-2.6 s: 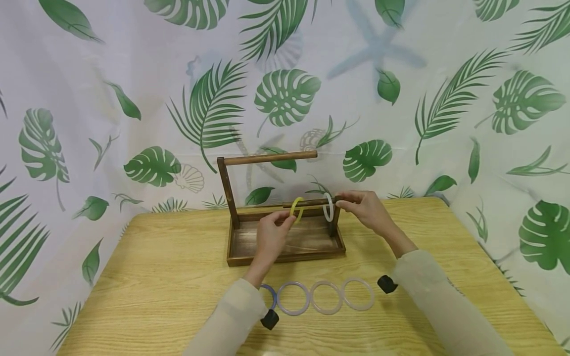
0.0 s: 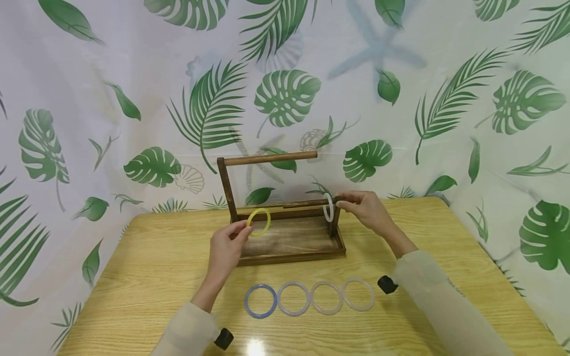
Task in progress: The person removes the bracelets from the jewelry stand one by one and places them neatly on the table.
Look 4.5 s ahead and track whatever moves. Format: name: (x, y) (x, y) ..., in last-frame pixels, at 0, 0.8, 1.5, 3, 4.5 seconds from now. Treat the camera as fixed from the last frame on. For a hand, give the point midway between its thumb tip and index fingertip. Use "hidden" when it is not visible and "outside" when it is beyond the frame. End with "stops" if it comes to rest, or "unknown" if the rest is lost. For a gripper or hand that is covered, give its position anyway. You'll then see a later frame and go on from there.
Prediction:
yellow bracelet: (259, 222) (246, 232) (231, 245) (222, 278) (224, 300)
left hand: (263, 221) (251, 230) (237, 241) (227, 270) (226, 288)

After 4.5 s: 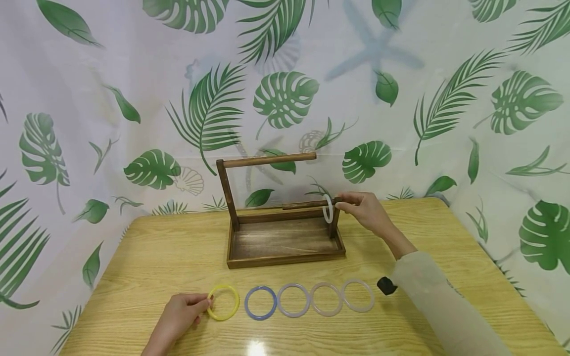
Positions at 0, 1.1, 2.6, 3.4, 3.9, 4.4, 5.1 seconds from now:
left hand: (226, 290) (230, 290) (233, 269) (255, 244) (268, 233) (282, 227) (300, 220)

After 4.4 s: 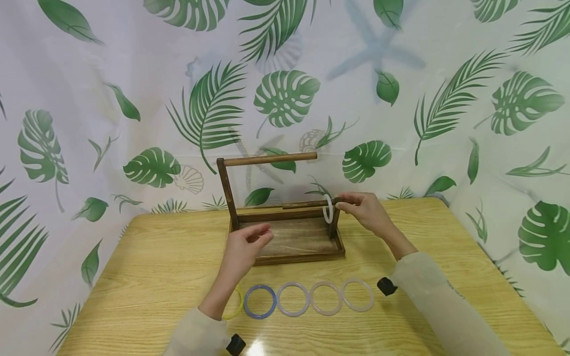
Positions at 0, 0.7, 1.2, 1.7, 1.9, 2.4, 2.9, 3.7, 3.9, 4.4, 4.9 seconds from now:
left hand: (282, 226) (300, 219) (312, 214) (319, 212) (322, 212) (328, 211) (334, 210) (340, 211) (342, 212) (338, 213) (333, 211)

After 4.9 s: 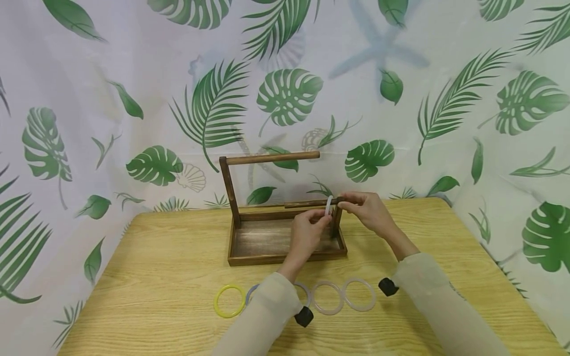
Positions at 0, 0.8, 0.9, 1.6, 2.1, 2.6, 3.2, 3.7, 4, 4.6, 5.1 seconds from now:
white bracelet: (329, 208) (321, 209) (320, 209) (308, 210) (302, 212) (293, 213) (284, 213) (275, 215) (269, 216) (257, 218) (245, 226)
left hand: (336, 211) (327, 212) (326, 213) (315, 214) (309, 214) (301, 215) (293, 214) (280, 213) (274, 214) (261, 216) (250, 224)

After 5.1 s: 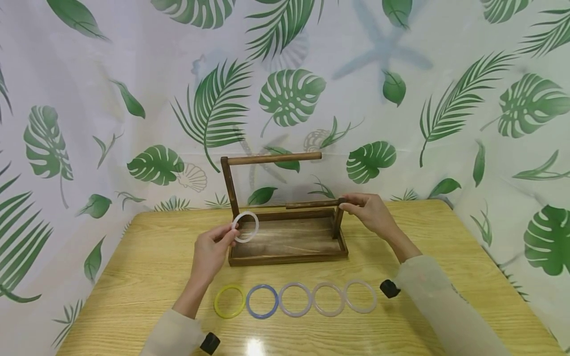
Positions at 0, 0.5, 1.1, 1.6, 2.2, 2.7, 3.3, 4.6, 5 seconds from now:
white bracelet: (246, 226) (233, 233) (220, 243) (212, 252) (204, 266) (198, 282) (198, 291) (198, 300) (198, 301)
left hand: (251, 224) (239, 230) (226, 238) (218, 246) (211, 259) (204, 273) (205, 281) (204, 289) (203, 289)

